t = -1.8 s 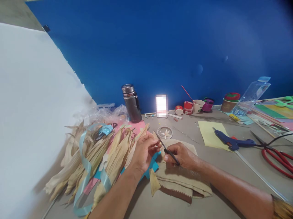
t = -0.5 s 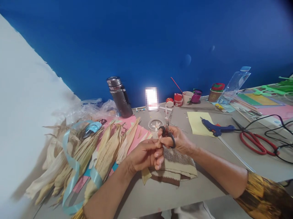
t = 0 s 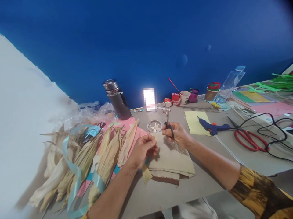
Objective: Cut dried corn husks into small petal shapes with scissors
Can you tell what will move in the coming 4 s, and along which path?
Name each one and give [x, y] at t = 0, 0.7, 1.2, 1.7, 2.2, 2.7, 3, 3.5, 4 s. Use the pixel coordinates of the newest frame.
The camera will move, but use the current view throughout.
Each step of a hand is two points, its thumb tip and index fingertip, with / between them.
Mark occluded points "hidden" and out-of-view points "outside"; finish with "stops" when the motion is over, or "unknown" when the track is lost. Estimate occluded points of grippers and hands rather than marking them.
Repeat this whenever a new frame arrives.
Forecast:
black-handled scissors: [168, 122] [160, 144] [160, 129] [155, 139] [154, 142] [158, 139] [154, 143] stops
small corn husk petal: [155, 142] [159, 142] [148, 135] [146, 134] [146, 135] [148, 137] [143, 134] stops
left hand: [158, 141]/[154, 144] [161, 144]/[158, 147] [146, 133]/[145, 137] [144, 132]/[142, 138] [147, 134]/[143, 136] [145, 133]/[140, 132] stops
right hand: [162, 133]/[163, 132] [161, 154]/[164, 150] [159, 139]/[159, 138] [156, 146]/[158, 150] [154, 151]/[157, 152] [154, 146]/[156, 148] [152, 151]/[161, 153] [153, 150]/[163, 155] [153, 151]/[163, 156]

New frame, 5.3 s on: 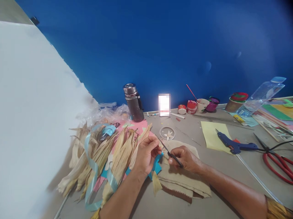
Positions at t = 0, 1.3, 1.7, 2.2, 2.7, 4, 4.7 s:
black-handled scissors: [169, 153] [178, 142] [190, 146] [201, 159] [195, 148] [189, 168] [182, 162]
small corn husk petal: [160, 144] [162, 144] [170, 148] [172, 154] [171, 146] stops
left hand: [160, 141]/[156, 142] [163, 145]/[160, 143] [172, 155]/[172, 140] [172, 148]/[173, 149] [173, 151]/[168, 152] [175, 153]/[173, 156] [174, 152]/[171, 155]
right hand: [167, 161]/[177, 166] [172, 148]/[174, 150] [175, 150]/[172, 143] [176, 152]/[176, 147] [178, 144]/[180, 145] [172, 165]/[179, 157] [173, 155]/[173, 155]

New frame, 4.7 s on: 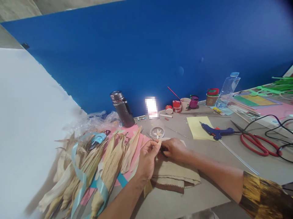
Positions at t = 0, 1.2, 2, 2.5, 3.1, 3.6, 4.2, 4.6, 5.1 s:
black-handled scissors: [163, 148] [175, 151] [176, 158] stops
small corn husk petal: [159, 141] [157, 156] [156, 154] [156, 140] [157, 138] [155, 138] [157, 140] hidden hidden
wedge-shaped corn husk piece: [148, 188] [147, 183] [144, 166] [156, 143] [158, 141] [157, 141] [159, 142] stops
left hand: [160, 145]/[158, 150] [142, 182]/[141, 189] [143, 170]/[143, 173] [157, 142]/[155, 145] [156, 142]/[155, 144] [157, 142]/[154, 145] [159, 143]/[158, 147] [160, 146]/[158, 151] [158, 144]/[157, 149]
right hand: [164, 152]/[164, 152] [183, 156]/[191, 158] [158, 160]/[162, 158] [163, 146]/[160, 148] [160, 141]/[162, 147] [159, 144]/[157, 149] [161, 144]/[163, 150] [163, 147]/[165, 151] [164, 146]/[162, 150]

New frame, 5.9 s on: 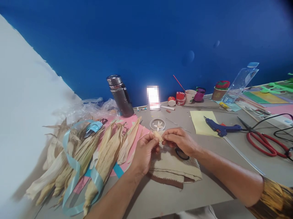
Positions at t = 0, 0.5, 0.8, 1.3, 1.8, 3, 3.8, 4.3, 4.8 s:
black-handled scissors: [180, 153] [180, 153] [180, 153] [178, 150] [176, 147] [162, 126] [160, 136] stops
wedge-shaped corn husk piece: [159, 137] [159, 137] [160, 135] [158, 137] [149, 131] [146, 116] [146, 119] stops
left hand: [161, 139]/[158, 144] [160, 140]/[159, 145] [161, 138]/[159, 143] [161, 140]/[157, 143] [150, 133]/[147, 137] [149, 116]/[147, 119] [149, 120]/[149, 122] [150, 120]/[149, 123] [151, 123]/[150, 126]
right hand: [165, 138]/[164, 144] [163, 139]/[166, 145] [163, 139]/[166, 145] [162, 141]/[164, 146] [180, 148]/[182, 148] [163, 136]/[160, 140] [159, 144]/[164, 147] [157, 145]/[166, 149] [161, 144]/[167, 150]

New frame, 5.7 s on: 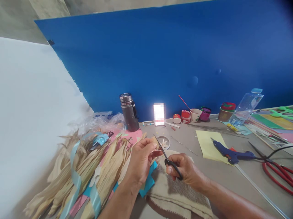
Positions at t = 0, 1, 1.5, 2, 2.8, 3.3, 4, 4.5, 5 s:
black-handled scissors: [167, 159] [175, 153] [190, 141] [190, 141] [175, 160] [175, 161] [175, 162] [175, 164] [174, 165]
wedge-shaped corn husk piece: [154, 142] [170, 170] [173, 152] [171, 151] [157, 145] [156, 145] [154, 147] stops
left hand: [158, 145]/[156, 148] [170, 172]/[169, 174] [176, 152]/[175, 157] [175, 153]/[174, 155] [160, 150]/[158, 152] [160, 150]/[158, 153] [158, 151]/[157, 153] [158, 152]/[157, 153] [159, 155]/[158, 155]
right hand: [164, 168]/[173, 175] [173, 168]/[172, 161] [178, 150]/[179, 146] [177, 150]/[179, 146] [180, 174]/[182, 174] [177, 175]/[182, 175] [174, 177]/[183, 175] [175, 182]/[184, 176] [173, 182]/[183, 178]

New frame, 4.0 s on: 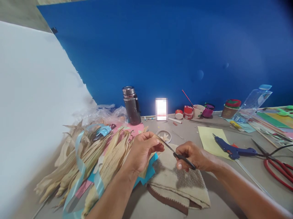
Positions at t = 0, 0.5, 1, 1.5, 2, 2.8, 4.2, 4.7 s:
black-handled scissors: [175, 154] [175, 156] [175, 157] [183, 137] [188, 135] [187, 133] [194, 135] [195, 135]
wedge-shaped corn husk piece: [156, 138] [156, 140] [155, 140] [167, 140] [170, 145] [174, 144] [177, 151] [178, 151]
left hand: [160, 142]/[158, 144] [159, 142]/[158, 144] [160, 146]/[160, 146] [166, 141]/[164, 143] [172, 149]/[177, 148] [176, 146]/[170, 150] [176, 145]/[180, 155] [176, 146]/[180, 155]
right hand: [174, 168]/[183, 166] [175, 172]/[184, 168] [173, 172]/[183, 169] [176, 149]/[173, 144] [178, 144]/[177, 140] [178, 144]/[178, 140] [182, 145]/[182, 141] [182, 144]/[183, 141]

